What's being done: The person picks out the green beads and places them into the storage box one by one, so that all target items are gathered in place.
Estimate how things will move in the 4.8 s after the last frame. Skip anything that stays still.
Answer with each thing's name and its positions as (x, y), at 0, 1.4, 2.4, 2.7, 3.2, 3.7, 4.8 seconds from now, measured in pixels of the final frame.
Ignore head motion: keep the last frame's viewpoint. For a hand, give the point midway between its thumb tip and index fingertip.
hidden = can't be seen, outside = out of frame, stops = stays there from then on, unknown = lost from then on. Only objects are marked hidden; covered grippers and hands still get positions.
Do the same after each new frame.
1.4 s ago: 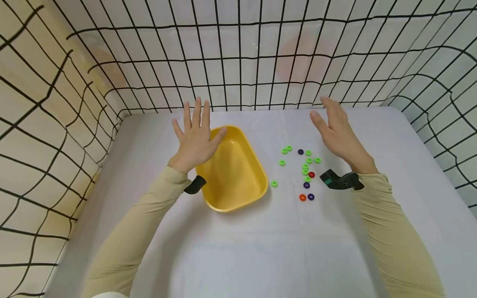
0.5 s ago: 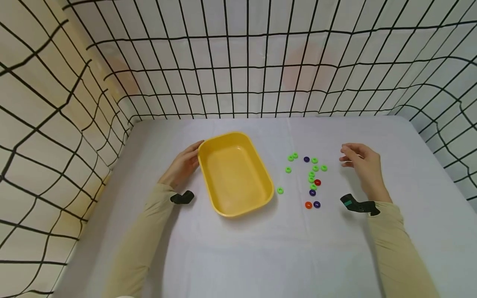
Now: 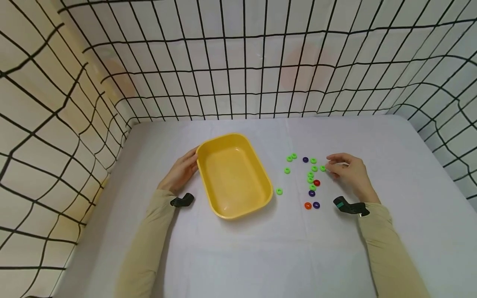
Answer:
green ring bead: (323, 168) (325, 156) (225, 151) (219, 158) hidden hidden (218, 164)
right hand: (330, 162) (326, 156) (227, 153) (223, 159) (222, 164) (222, 163) (316, 153)

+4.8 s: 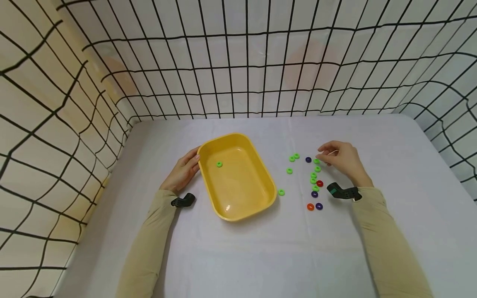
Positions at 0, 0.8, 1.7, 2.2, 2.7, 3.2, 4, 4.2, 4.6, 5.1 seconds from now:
green ring bead: (317, 161) (317, 161) (317, 160) (294, 132) (252, 142) (230, 154) (228, 160) stops
right hand: (320, 153) (320, 161) (320, 161) (298, 134) (256, 143) (235, 153) (232, 160) (232, 159) (231, 158) (278, 135)

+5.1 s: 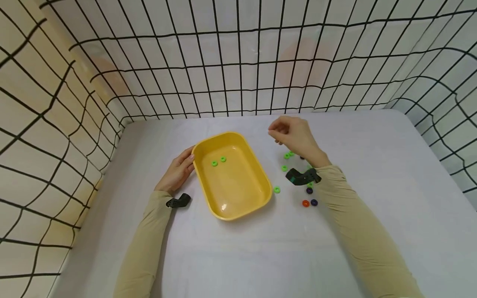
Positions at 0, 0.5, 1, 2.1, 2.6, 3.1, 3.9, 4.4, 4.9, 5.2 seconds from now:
green ring bead: (312, 166) (312, 166) (312, 166) (313, 165) (313, 165) (314, 161) (275, 135) (239, 141) hidden hidden
right hand: (272, 133) (303, 155) (315, 159) (315, 166) (316, 166) (317, 162) (278, 138) (243, 143) (230, 157) (232, 155)

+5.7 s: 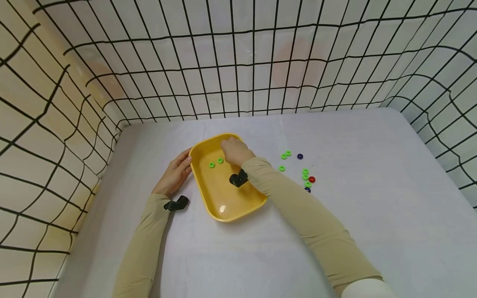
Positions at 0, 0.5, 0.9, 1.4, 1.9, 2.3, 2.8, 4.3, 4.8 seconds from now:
green ring bead: (306, 171) (306, 171) (306, 171) (306, 171) (306, 171) (306, 171) (305, 171) (298, 149) (240, 149)
right hand: (230, 154) (229, 153) (231, 150) (268, 125) (305, 157) (310, 168) (308, 170) (299, 151) (245, 151)

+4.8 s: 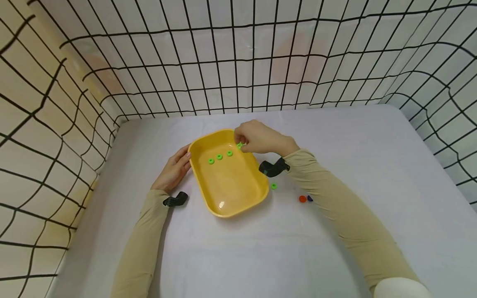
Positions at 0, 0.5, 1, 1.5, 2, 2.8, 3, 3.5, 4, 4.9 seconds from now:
green ring bead: (240, 146) (211, 167) (206, 170) stops
right hand: (244, 147) (216, 167) (209, 170) (208, 172) (208, 170) (282, 138) (299, 152) (307, 170) stops

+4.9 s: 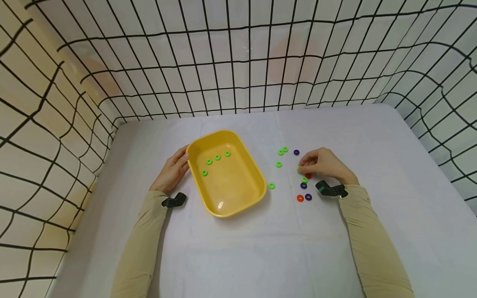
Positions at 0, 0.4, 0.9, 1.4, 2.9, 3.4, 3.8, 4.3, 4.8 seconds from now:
green ring bead: (300, 170) (291, 161) (249, 152) (224, 161) hidden (216, 169) stops
right hand: (302, 169) (293, 160) (253, 154) (228, 161) (218, 170) (217, 163) (248, 144) (305, 165) (310, 180)

